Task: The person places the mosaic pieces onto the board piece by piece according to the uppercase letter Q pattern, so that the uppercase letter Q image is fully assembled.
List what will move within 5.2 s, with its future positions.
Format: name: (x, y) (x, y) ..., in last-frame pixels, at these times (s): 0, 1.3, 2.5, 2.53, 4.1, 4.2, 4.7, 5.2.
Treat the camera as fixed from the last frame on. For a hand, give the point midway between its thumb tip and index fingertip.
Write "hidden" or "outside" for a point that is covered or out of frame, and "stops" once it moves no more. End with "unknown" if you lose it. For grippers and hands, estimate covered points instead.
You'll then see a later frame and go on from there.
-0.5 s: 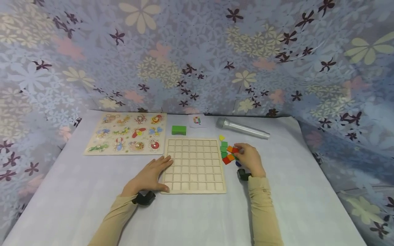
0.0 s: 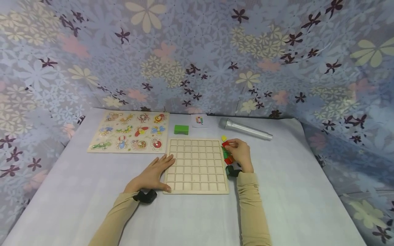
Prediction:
red square tile: (226, 144) (195, 149) stops
green square tile: (227, 145) (227, 145) (225, 146) (226, 146) (202, 155) stops
right hand: (231, 144) (208, 141) (231, 145) (231, 145) (222, 146) (228, 147) (232, 151) (233, 148)

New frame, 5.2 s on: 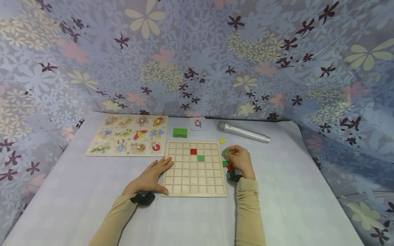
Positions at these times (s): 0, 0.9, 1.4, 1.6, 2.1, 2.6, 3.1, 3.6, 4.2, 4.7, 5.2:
green square tile: (225, 152) (201, 164) stops
green quarter-circle tile: (239, 161) (239, 161) (239, 161) (239, 161) (238, 161) (237, 157) (218, 159) (206, 170) (201, 172) stops
right hand: (231, 151) (208, 161) (217, 153) (239, 153) (244, 159) (240, 159) (224, 157) (213, 167) (208, 168) (231, 159) (228, 162)

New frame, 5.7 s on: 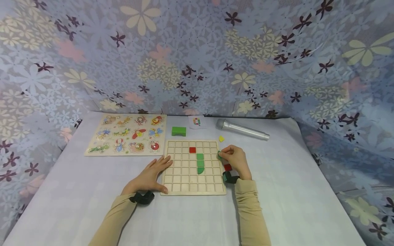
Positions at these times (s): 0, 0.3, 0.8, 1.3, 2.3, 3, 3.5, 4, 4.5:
green quarter-circle tile: (220, 154) (193, 161) (185, 170) stops
orange square tile: (230, 149) (230, 149) (230, 149) (230, 149) (229, 151) (194, 156) (184, 163) stops
right hand: (225, 153) (200, 158) (190, 168) (195, 160) (231, 151) (200, 154) (189, 161) (225, 148) (235, 157)

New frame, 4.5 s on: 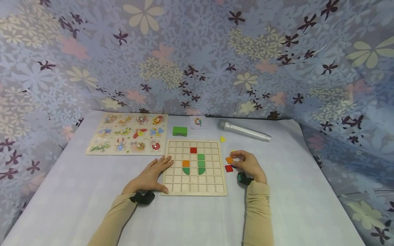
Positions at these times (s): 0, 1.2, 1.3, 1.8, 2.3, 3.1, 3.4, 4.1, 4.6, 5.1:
orange square tile: (230, 160) (220, 150) (212, 148) (187, 155) stops
yellow quarter-circle tile: (236, 153) (236, 153) (236, 153) (236, 153) (236, 153) (235, 151) (230, 148) (211, 141) (208, 141) (201, 150)
right hand: (236, 158) (227, 147) (219, 147) (193, 152) (202, 147) (237, 149) (232, 147) (216, 141) (211, 142) (207, 147)

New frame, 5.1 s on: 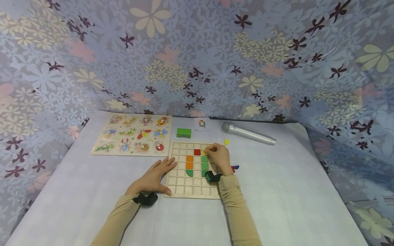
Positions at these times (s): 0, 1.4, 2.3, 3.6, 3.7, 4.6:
yellow quarter-circle tile: (227, 142) (228, 153) (210, 144) (190, 152) stops
right hand: (210, 150) (231, 150) (215, 142) (195, 149) (195, 150) (245, 160)

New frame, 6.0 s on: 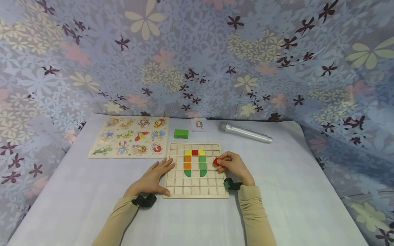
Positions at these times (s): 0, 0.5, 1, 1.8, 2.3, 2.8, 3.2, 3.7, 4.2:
red square tile: (217, 162) (200, 169) (195, 173) stops
blue half-circle tile: (231, 163) (231, 163) (231, 163) (229, 159) (227, 160) (226, 159) (228, 158) (228, 163) (203, 175)
right hand: (222, 160) (206, 167) (200, 170) (236, 158) (231, 159) (230, 159) (231, 158) (231, 159) (208, 174)

